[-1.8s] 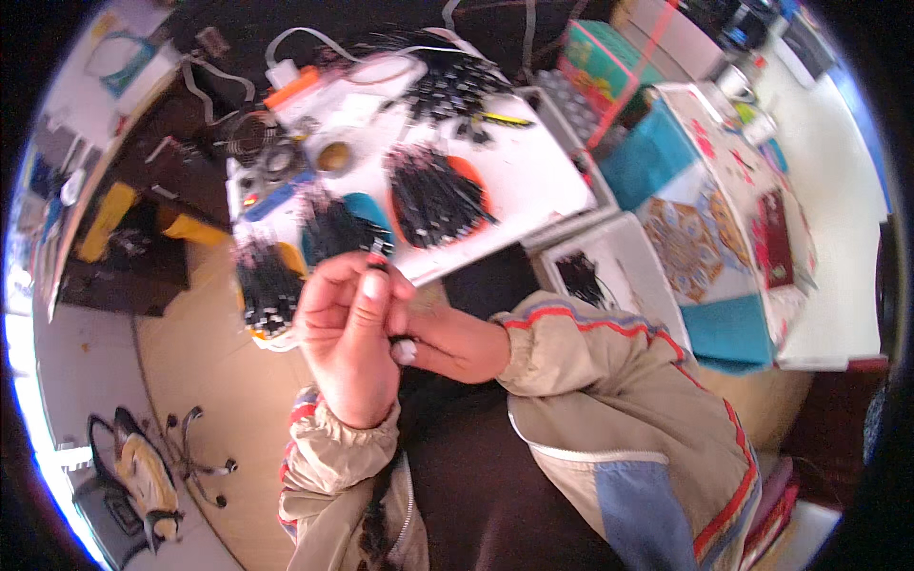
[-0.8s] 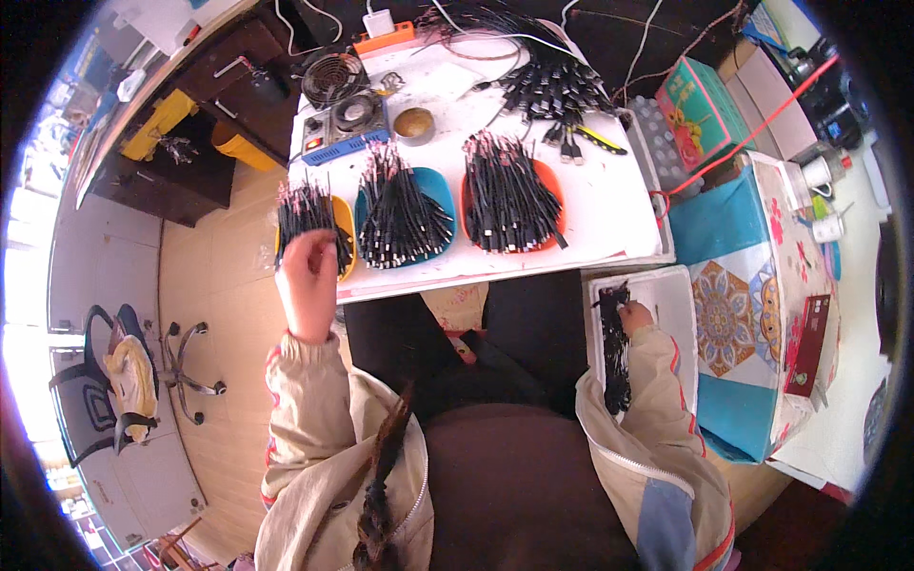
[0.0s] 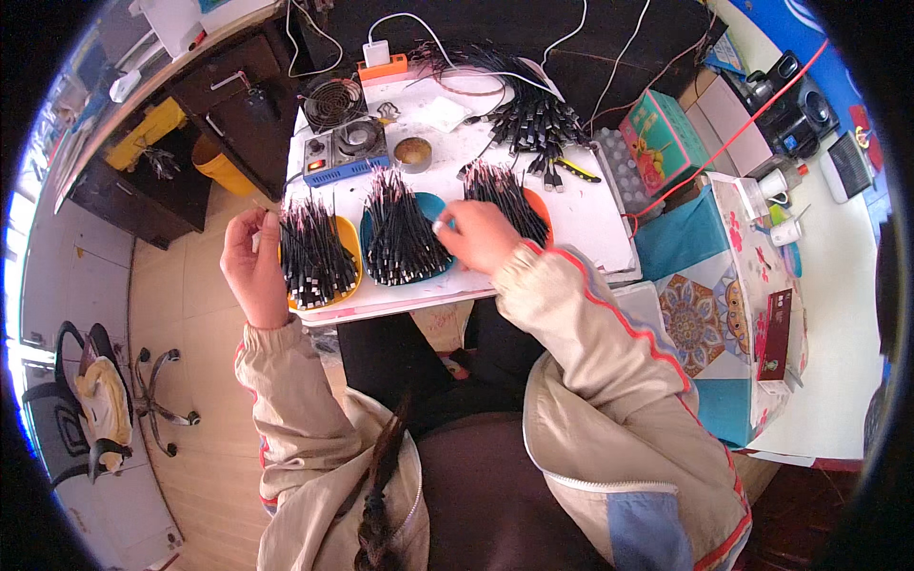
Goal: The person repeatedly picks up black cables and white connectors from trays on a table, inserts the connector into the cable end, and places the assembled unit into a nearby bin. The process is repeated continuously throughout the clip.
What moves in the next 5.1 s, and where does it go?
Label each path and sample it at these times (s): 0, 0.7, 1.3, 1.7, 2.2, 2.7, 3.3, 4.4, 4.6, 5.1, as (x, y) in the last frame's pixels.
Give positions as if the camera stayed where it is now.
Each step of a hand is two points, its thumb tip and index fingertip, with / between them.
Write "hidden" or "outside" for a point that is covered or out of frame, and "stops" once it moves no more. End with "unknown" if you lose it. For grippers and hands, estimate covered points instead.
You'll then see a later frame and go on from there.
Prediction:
short black cable: (277, 228) (368, 281) (428, 323) (436, 323) (440, 308) (445, 308) (455, 329) (451, 298) (448, 308) (472, 305)
short black cable: hidden (431, 212) (437, 329) (437, 329) hidden hidden hidden hidden hidden hidden
short black cable: hidden hidden hidden hidden hidden hidden hidden (538, 238) (504, 272) (473, 316)
left hand: (272, 217)/(273, 213) (364, 272)/(373, 273) (411, 292)/(417, 283) (436, 301)/(441, 293) (436, 307)/(441, 309) (443, 307)/(448, 310) (446, 334)/(455, 339) (445, 299)/(457, 296) (442, 276)/(456, 268) (466, 279)/(479, 271)
right hand: (441, 232)/(451, 237) (425, 206)/(432, 214) (434, 319)/(442, 313) (457, 295)/(458, 284) (461, 303)/(457, 293) (459, 299)/(458, 289) (466, 315)/(459, 305) (544, 239)/(553, 235) (520, 273)/(527, 271) (489, 327)/(499, 319)

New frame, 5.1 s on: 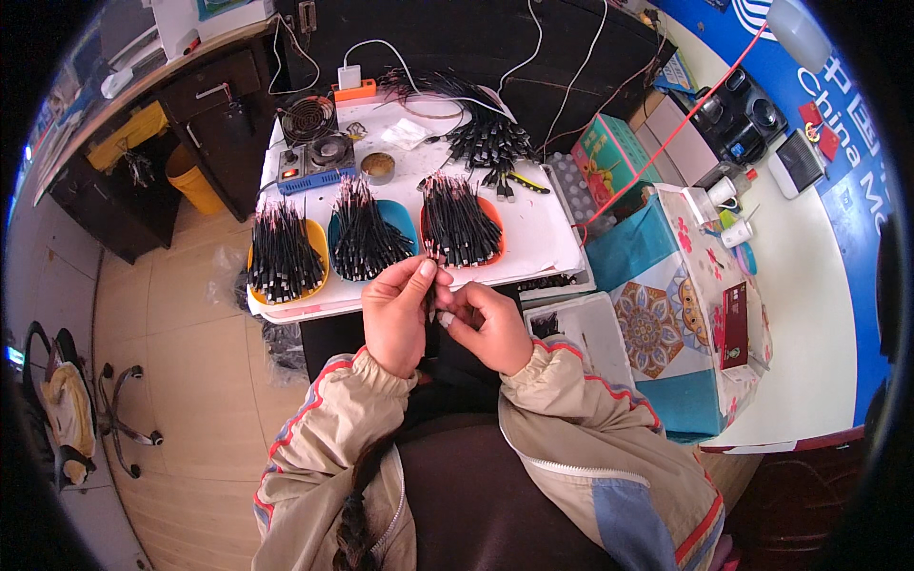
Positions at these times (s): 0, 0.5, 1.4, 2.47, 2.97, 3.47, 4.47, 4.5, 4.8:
short black cable: (431, 293) (442, 277) (448, 284) (438, 292) (473, 276) (451, 278) (463, 274) (464, 275) (473, 284)
black USB cable: hidden hidden hidden (502, 189) (492, 333) (454, 293) hidden hidden hidden
left hand: (426, 265)/(437, 259) (441, 278)/(451, 272) (446, 288)/(458, 287) (435, 295)/(445, 300) (472, 250)/(484, 259) (449, 275)/(464, 272) (457, 282)/(464, 274) (456, 281)/(461, 272) (468, 288)/(475, 286)
right hand: (448, 316)/(457, 308) (463, 267)/(463, 260) (465, 272)/(458, 267) (503, 183)/(516, 183) (492, 322)/(497, 324) (456, 301)/(449, 293) (490, 291)/(497, 278) (491, 288)/(498, 277) (490, 281)/(491, 277)

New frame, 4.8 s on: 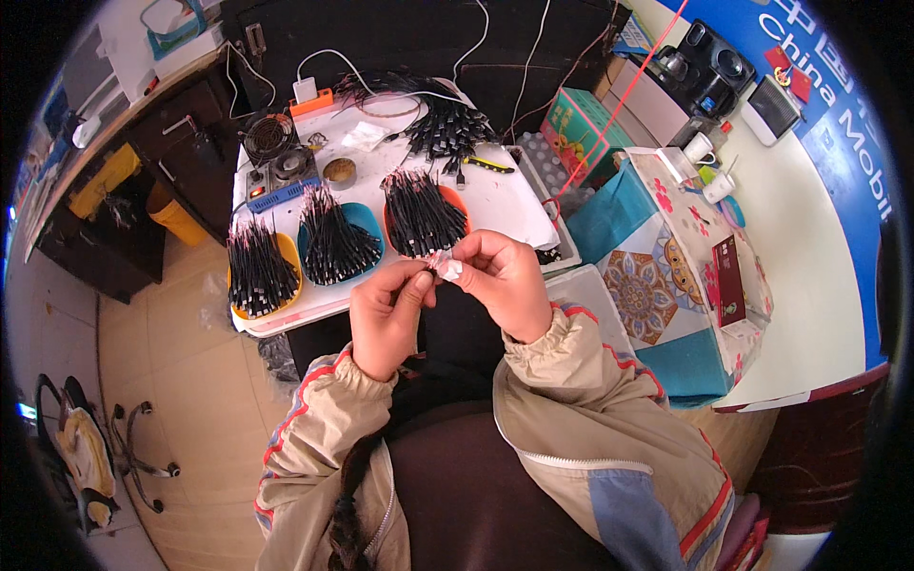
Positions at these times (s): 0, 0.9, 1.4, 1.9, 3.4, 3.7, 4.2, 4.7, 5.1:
short black cable: (431, 271) (442, 292) (440, 293) (436, 288) (428, 307) (444, 308) (437, 313) (435, 325) (421, 328)
left hand: (427, 276)/(434, 272) (436, 296)/(448, 296) (434, 293)/(447, 294) (432, 295)/(441, 299) (436, 309)/(439, 300) (438, 314)/(442, 316) (435, 323)/(434, 317) (424, 325)/(431, 324) (412, 329)/(422, 327)
right hand: (447, 266)/(449, 261) (453, 274)/(439, 273) (447, 274)/(435, 266) (451, 264)/(447, 275) (460, 301)/(460, 300) (467, 313)/(466, 299) (455, 313)/(458, 298) (463, 310)/(465, 298) (453, 326)/(451, 301)

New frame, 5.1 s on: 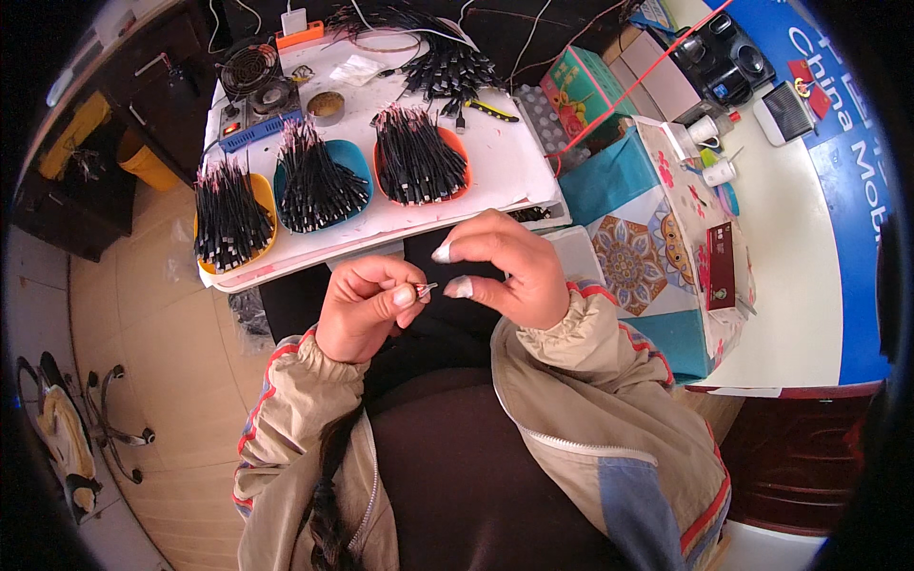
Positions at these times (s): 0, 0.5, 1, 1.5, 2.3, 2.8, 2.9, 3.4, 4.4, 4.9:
short black cable: (420, 290) (429, 287) (430, 287) (435, 296) (426, 284) (373, 220) (349, 172) (260, 275) (263, 257) (259, 272)
left hand: (410, 290)/(420, 287) (422, 288)/(424, 280) (421, 289)/(427, 280) (421, 291)/(439, 294) (422, 290)/(424, 282) (359, 231)/(362, 204) (326, 193)/(332, 165) (321, 116)/(315, 117) (272, 95)/(266, 91) (254, 112)/(248, 111)
right hand: (455, 288)/(455, 259) (451, 282)/(443, 277) (453, 286)/(443, 284) (452, 295)/(458, 277) (459, 287)/(445, 271) (470, 239)/(467, 222) (457, 266)/(450, 256) (427, 295)/(421, 282) stops

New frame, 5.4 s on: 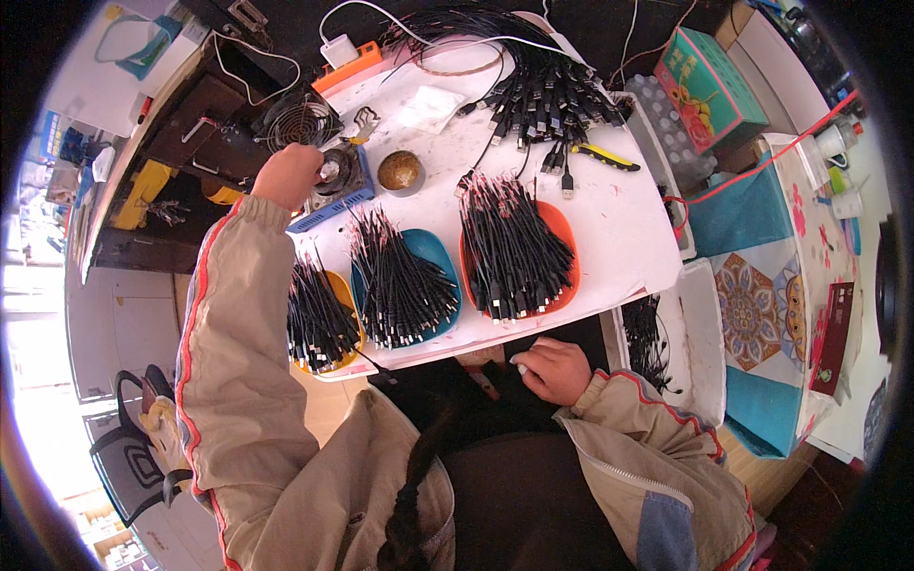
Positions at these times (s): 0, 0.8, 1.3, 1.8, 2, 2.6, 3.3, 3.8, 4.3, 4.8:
short black cable: (350, 343) (441, 397) (801, 416) (645, 336) (638, 333) hidden hidden hidden hidden hidden
short black cable: hidden hidden hidden hidden hidden (305, 266) (339, 346) (399, 412) (427, 427) (428, 421)
short black cable: hidden hidden hidden hidden hidden hidden (434, 218) (429, 402) (431, 436) hidden
left hand: (318, 178)/(309, 175) (411, 381)/(419, 367) (525, 387)/(538, 371) (478, 384)/(488, 377) (389, 351)/(392, 340) (330, 270)/(319, 277) (327, 340)/(339, 336) (377, 382)/(388, 372) (416, 411)/(423, 405) (420, 418)/(426, 416)
right hand: (525, 373)/(520, 361) (481, 424)/(472, 389) (794, 418)/(785, 398) (650, 331)/(658, 330) (636, 324)/(640, 325) (470, 326)/(485, 321) (430, 222)/(442, 223) (422, 399)/(432, 387) (448, 423)/(457, 411) (449, 422)/(448, 404)

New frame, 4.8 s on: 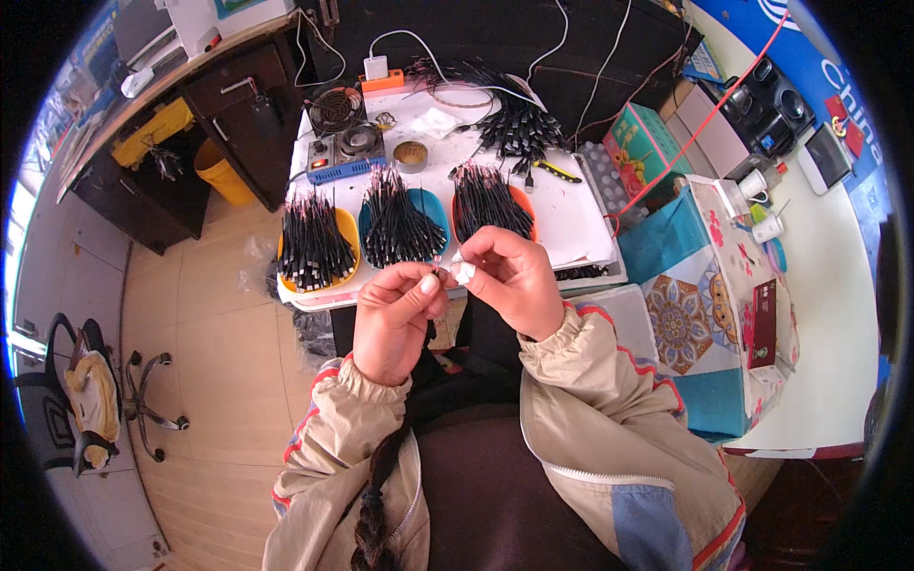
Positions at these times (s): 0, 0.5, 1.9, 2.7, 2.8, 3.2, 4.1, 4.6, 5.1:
short black cable: (437, 278) (446, 289) (453, 283) (464, 272) (461, 274) (474, 275) (472, 270) (480, 278) (475, 286)
short black cable: hidden hidden (513, 212) (469, 287) (462, 281) hidden hidden hidden hidden
left hand: (429, 278)/(435, 275) (435, 289)/(444, 291) (447, 284)/(452, 283) (455, 248)/(465, 246) (456, 253)/(465, 251) (474, 265)/(481, 265) (468, 269)/(476, 267) (475, 280)/(484, 280) (469, 290)/(476, 292)
right hand: (459, 272)/(457, 262) (459, 271)/(453, 265) (516, 220)/(525, 218) (478, 293)/(472, 297) (486, 286)/(482, 283) (488, 257)/(488, 248) (490, 260)/(487, 252) (494, 267)/(488, 260) (488, 256)/(472, 250)

